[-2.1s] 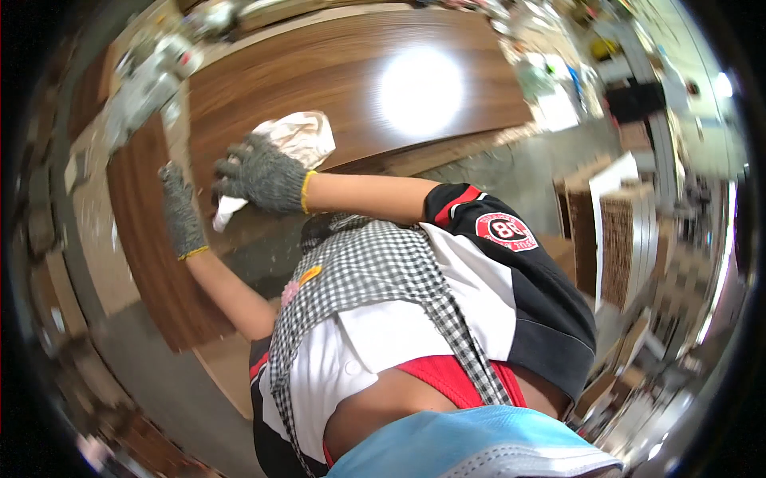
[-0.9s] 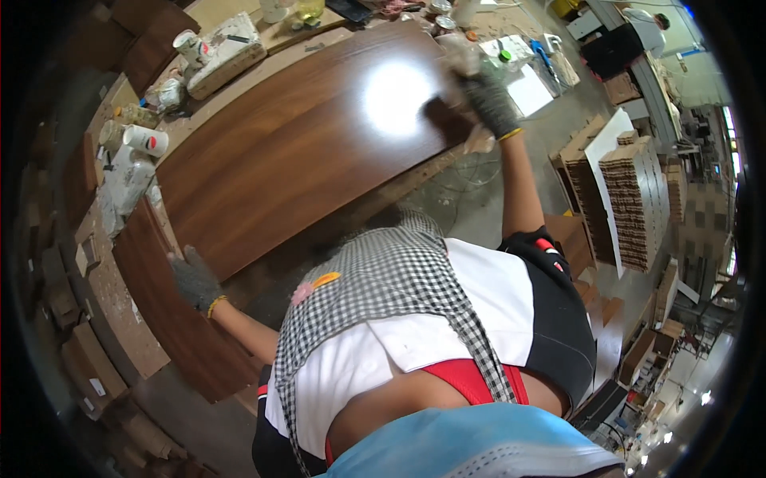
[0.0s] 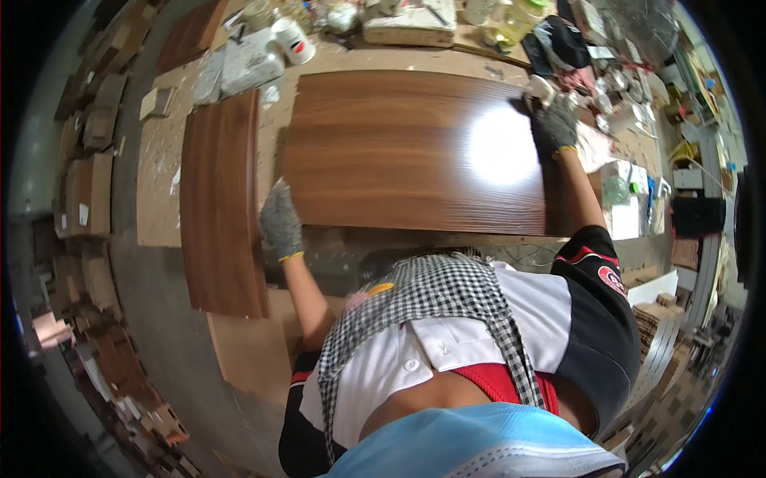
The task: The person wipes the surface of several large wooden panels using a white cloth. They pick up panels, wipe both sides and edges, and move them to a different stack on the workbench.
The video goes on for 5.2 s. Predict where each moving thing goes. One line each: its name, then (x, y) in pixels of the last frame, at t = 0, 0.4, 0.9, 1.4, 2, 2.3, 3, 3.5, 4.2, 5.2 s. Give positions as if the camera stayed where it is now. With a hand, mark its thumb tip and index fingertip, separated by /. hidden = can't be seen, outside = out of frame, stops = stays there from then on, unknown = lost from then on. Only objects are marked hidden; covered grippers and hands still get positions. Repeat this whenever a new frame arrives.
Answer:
white cloth: (569, 119) (293, 96) (280, 148) (353, 201) (615, 215) (593, 207) (595, 179) (628, 178) (619, 226) (580, 137)
left hand: (273, 197)/(274, 189) (279, 185)/(280, 176) (262, 220)/(248, 206) (258, 183)/(248, 161) (301, 157)/(268, 154) (530, 107)/(515, 68) (531, 111)/(501, 81) (536, 106)/(508, 76) (520, 105)/(490, 77) (529, 103)/(504, 78)
right hand: (520, 104)/(531, 88) (257, 121)/(260, 115) (289, 146)/(289, 127) (314, 219)/(308, 207) (611, 215)/(612, 215) (592, 211)/(594, 197) (595, 181)/(593, 170) (630, 185)/(644, 175) (638, 211)/(628, 213) (590, 147)/(585, 143)

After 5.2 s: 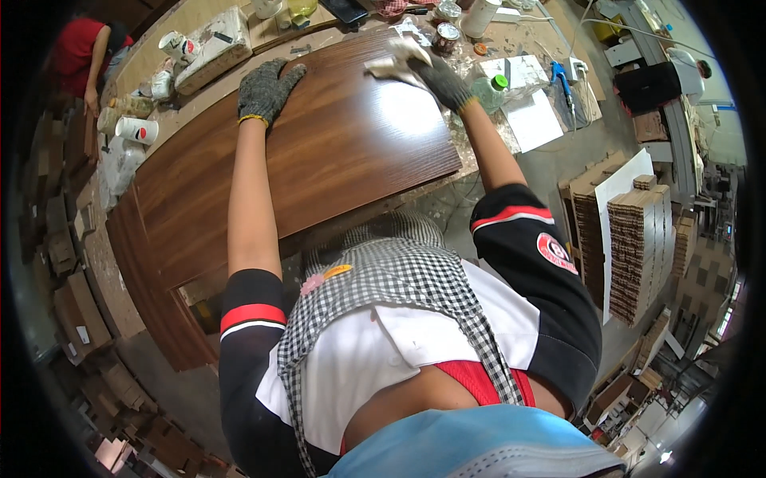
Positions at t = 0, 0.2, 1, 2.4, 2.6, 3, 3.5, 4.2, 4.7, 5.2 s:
white cloth: (395, 63) (456, 155) (370, 23) (204, 280) (158, 242) (185, 207) (224, 184) (226, 183) (230, 181) (233, 180)
green-capped plastic bottle: (483, 97) (483, 97) (483, 97) (483, 97) (483, 97) (485, 100) (487, 104) (493, 103) (493, 103) (503, 80)
white rectangular block: (512, 74) (512, 74) (512, 74) (512, 74) (512, 74) (512, 74) (512, 74) (530, 72) (542, 65) (556, 63)
left hand: (302, 70)/(280, 61) (300, 68)/(279, 57) (165, 243)/(167, 243) (139, 254)/(145, 238) (149, 254)/(146, 236) (203, 228)/(176, 208) (246, 204)/(206, 189) (243, 202)/(206, 189) unknown
right hand: (408, 66)/(411, 64) (464, 147)/(458, 132) (363, 35)/(379, 19) (205, 320)/(202, 318) (165, 268)/(145, 252) (356, 98)/(364, 78) (495, 86)/(499, 81) (517, 102)/(488, 59) (543, 76)/(524, 41) (515, 71)/(513, 61)

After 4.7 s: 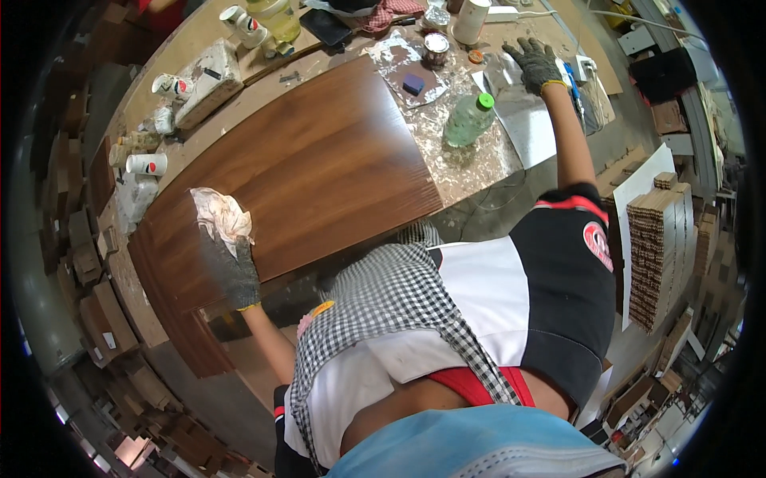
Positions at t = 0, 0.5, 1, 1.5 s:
green-capped plastic bottle: (468, 121) (475, 95) (476, 65) (476, 65)
small blue sponge block: (412, 85) (412, 85) (412, 85) (396, 49)
right hand: (532, 79)/(507, 42) (489, 82)/(488, 70) (426, 62)/(424, 50) (398, 55)/(400, 38)

